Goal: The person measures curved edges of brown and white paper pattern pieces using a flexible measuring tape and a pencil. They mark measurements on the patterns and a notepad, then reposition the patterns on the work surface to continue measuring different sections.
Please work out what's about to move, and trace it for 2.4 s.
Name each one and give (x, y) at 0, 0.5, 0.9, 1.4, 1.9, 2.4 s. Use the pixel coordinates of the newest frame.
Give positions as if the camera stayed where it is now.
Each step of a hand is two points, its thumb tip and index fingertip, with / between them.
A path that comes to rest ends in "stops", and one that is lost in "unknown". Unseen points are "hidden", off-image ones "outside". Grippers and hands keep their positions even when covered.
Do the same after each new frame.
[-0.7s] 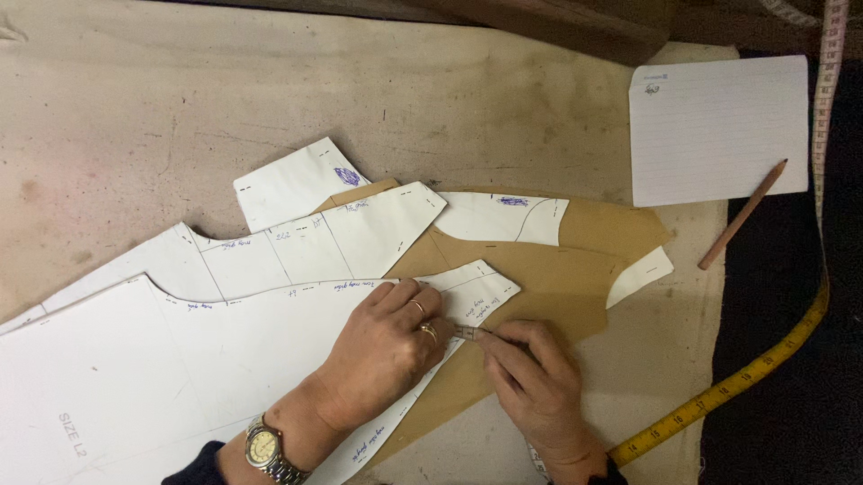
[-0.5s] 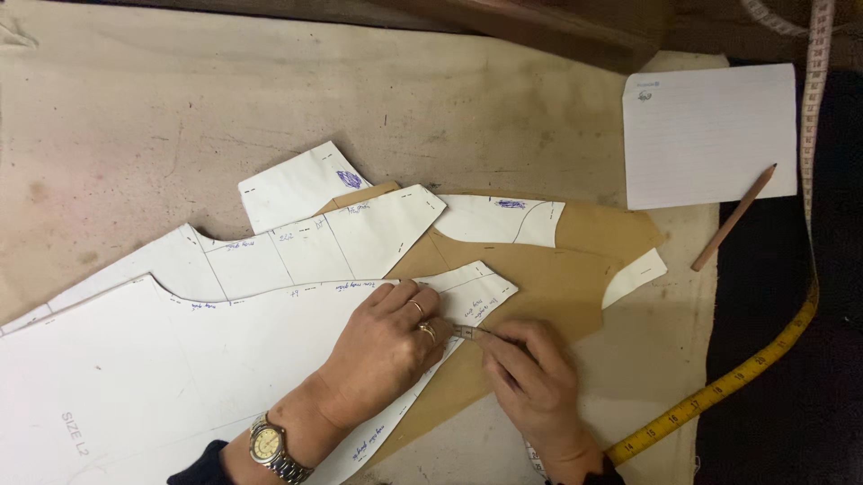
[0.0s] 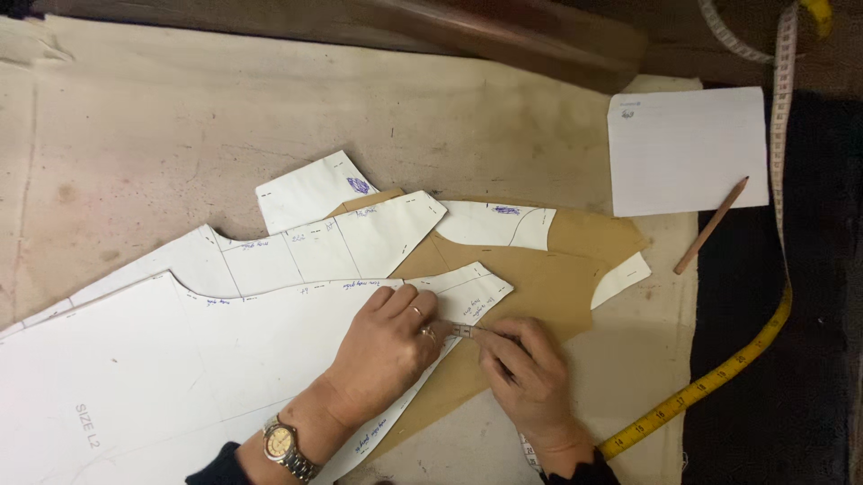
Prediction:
yellow and white measuring tape: (462, 330) (435, 336) (428, 314) (421, 226) (432, 212) (427, 207)
left hand: (443, 323)/(439, 330) (412, 331)/(424, 311) (398, 273)/(414, 254) (401, 218)/(421, 204) (402, 193)/(417, 180) (397, 197)/(416, 194)
right hand: (491, 335)/(477, 332) (472, 357)/(451, 352) (464, 338)/(458, 336) (426, 237)/(427, 223) (449, 230)/(447, 228) (439, 215)/(443, 239)

